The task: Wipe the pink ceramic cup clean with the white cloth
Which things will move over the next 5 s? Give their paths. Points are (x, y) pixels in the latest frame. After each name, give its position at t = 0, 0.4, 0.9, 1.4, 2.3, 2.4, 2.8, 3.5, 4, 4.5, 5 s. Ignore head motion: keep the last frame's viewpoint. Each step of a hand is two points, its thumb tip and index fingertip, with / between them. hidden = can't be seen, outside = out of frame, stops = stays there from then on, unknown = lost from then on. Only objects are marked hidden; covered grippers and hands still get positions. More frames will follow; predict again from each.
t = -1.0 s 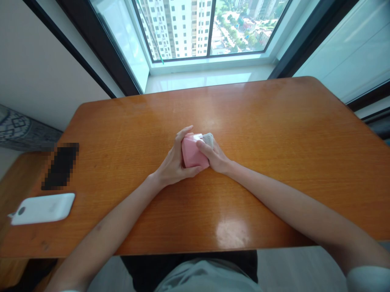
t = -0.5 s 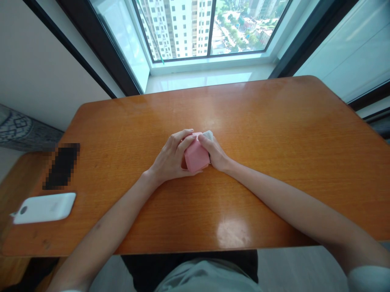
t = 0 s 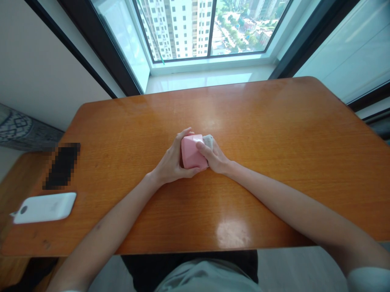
left hand: (201, 173)/(191, 130) (200, 174)/(194, 137) (200, 168)/(191, 130) (201, 173)/(196, 137) (200, 175)/(195, 135) (201, 171)/(191, 129) (201, 177)/(195, 136) (202, 180)/(197, 139) (205, 172)/(191, 130) (204, 173)/(194, 133) (201, 177)/(197, 139)
right hand: (193, 142)/(200, 154) (197, 135)/(196, 151) (196, 137)/(192, 149) (200, 132)/(197, 148) (198, 133)/(197, 150) (197, 136)/(196, 150) (197, 133)/(193, 149) (197, 136)/(201, 151) (195, 140)/(194, 150) (196, 144)/(198, 153) (197, 136)/(196, 150)

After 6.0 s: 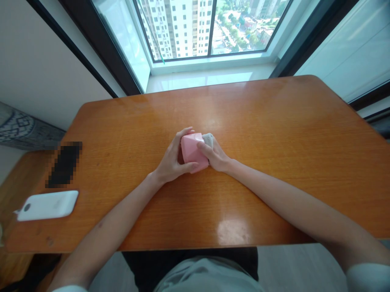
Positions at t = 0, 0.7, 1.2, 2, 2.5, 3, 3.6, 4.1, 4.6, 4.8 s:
left hand: (199, 170)/(191, 130) (200, 182)/(193, 133) (199, 174)/(191, 128) (201, 183)/(196, 135) (200, 181)/(190, 130) (201, 168)/(193, 133) (201, 169)/(194, 135) (204, 176)/(194, 135) (202, 174)/(197, 140) (203, 174)/(196, 136)
right hand: (194, 142)/(203, 153) (194, 139)/(197, 151) (191, 146)/(200, 155) (191, 143)/(199, 153) (189, 146)/(201, 155) (187, 153)/(198, 156) (187, 153)/(198, 158) (190, 151)/(199, 155) (192, 146)/(194, 152) (190, 155)/(196, 157)

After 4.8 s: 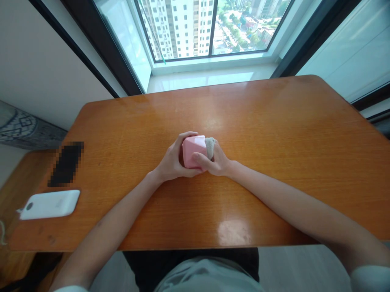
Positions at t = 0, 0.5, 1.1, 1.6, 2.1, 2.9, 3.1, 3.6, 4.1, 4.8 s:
white cloth: (210, 147) (210, 143) (210, 147) (210, 141) (211, 137) (212, 139) (211, 143) (212, 145) (212, 141) (209, 147)
right hand: (191, 155)/(197, 157) (193, 151)/(199, 155) (192, 156)/(200, 158) (193, 144)/(201, 153) (195, 139)/(194, 147) (197, 141)/(198, 150) (194, 149)/(199, 153) (194, 150)/(199, 154) (196, 147)/(199, 153) (193, 154)/(200, 158)

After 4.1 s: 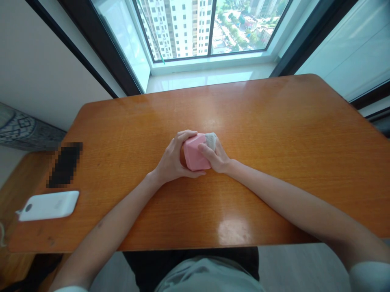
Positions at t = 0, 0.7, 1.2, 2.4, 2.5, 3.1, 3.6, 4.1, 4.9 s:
white cloth: (211, 141) (208, 147) (209, 144) (210, 143) (209, 143) (209, 147) stops
left hand: (205, 175)/(196, 135) (202, 173)/(195, 134) (204, 175)/(195, 135) (205, 177)/(201, 142) (206, 179)/(199, 141) (204, 173)/(196, 137) (202, 164)/(196, 136) (190, 149)/(196, 138) (199, 165)/(200, 147)
right hand: (195, 147)/(198, 153) (192, 154)/(199, 158) (193, 152)/(198, 155) (195, 144)/(205, 155) (195, 149)/(201, 156) (193, 154)/(199, 159) (194, 155)/(201, 158) (191, 160)/(201, 162) (192, 158)/(202, 161)

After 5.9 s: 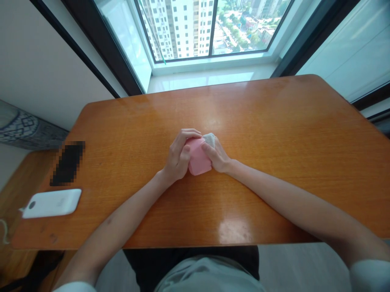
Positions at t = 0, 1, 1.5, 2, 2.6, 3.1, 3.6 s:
white cloth: (209, 140) (211, 139) (211, 138) (212, 135) (214, 139) (214, 139) (215, 149)
left hand: (189, 147)/(200, 139) (196, 153)/(205, 140) (201, 153)/(207, 142) (205, 154)/(206, 139) (200, 149)/(203, 135) (199, 165)/(203, 140) (197, 173)/(198, 144)
right hand: (198, 145)/(207, 154) (201, 141)/(201, 152) (202, 139)/(202, 151) (205, 132)/(201, 146) (203, 139)/(196, 146) (204, 137)/(195, 146) (196, 156)/(189, 148)

